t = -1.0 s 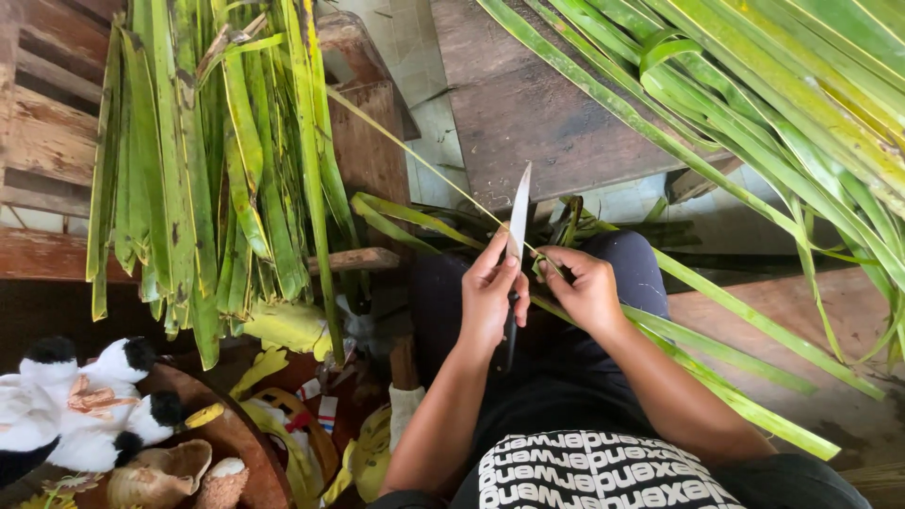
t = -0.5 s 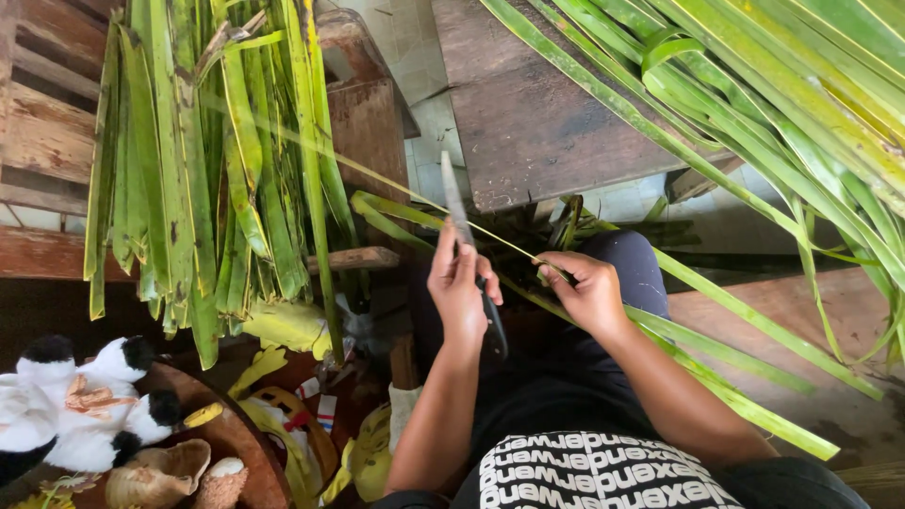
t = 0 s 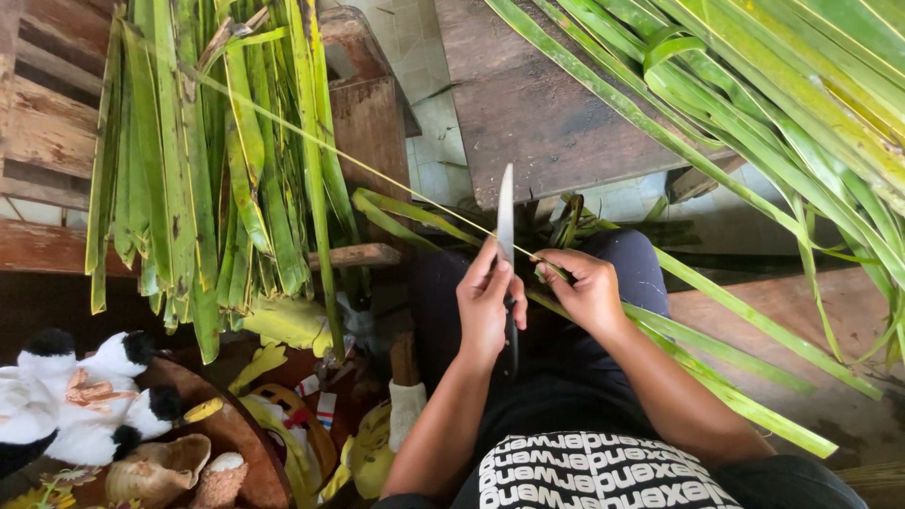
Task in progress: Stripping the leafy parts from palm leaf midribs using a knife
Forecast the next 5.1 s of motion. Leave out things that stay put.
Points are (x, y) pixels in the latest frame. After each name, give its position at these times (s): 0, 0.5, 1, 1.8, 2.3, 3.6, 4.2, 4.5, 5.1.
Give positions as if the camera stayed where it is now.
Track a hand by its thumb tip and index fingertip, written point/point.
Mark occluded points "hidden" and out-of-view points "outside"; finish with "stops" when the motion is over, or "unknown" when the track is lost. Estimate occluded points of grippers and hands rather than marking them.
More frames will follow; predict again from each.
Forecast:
black-handled knife: (506, 260) (495, 256) (524, 266) (511, 259) (507, 260) (536, 273) (504, 261) (522, 266) (529, 266)
thin palm leaf midrib: (346, 157) (341, 152) (328, 140) (368, 156) (341, 159) (714, 281) (680, 317) (627, 314) (640, 328)
left hand: (505, 264)/(495, 231) (492, 255)/(477, 225) (523, 267)/(513, 231) (509, 264)/(498, 230) (505, 265)/(496, 230) (531, 282)/(522, 237) (500, 268)/(510, 256) (517, 276)/(485, 221) (522, 275)/(487, 219)

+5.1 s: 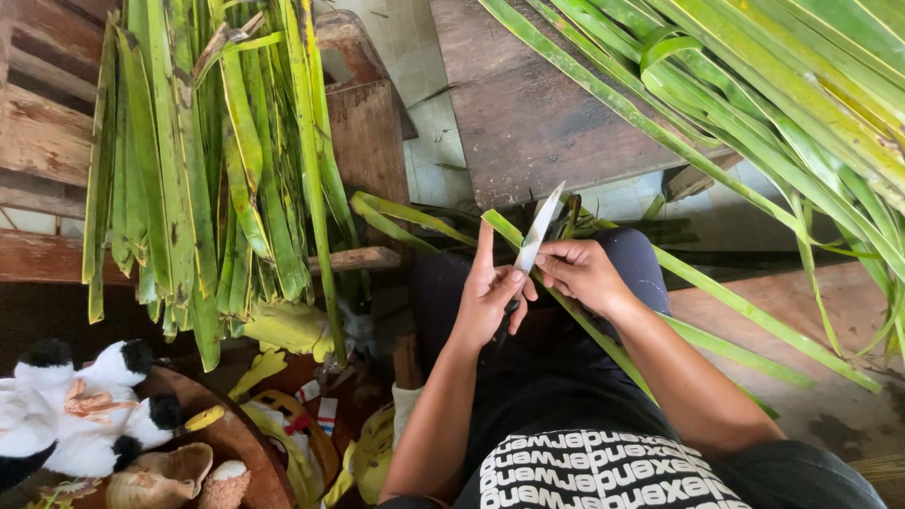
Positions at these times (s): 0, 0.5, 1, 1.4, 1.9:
black-handled knife: (525, 263) (527, 265) (520, 259) (493, 248) (522, 259)
left hand: (518, 272)/(482, 217) (520, 274)/(478, 217) (513, 266)/(479, 215) (487, 253)/(480, 221) (517, 266)/(486, 216)

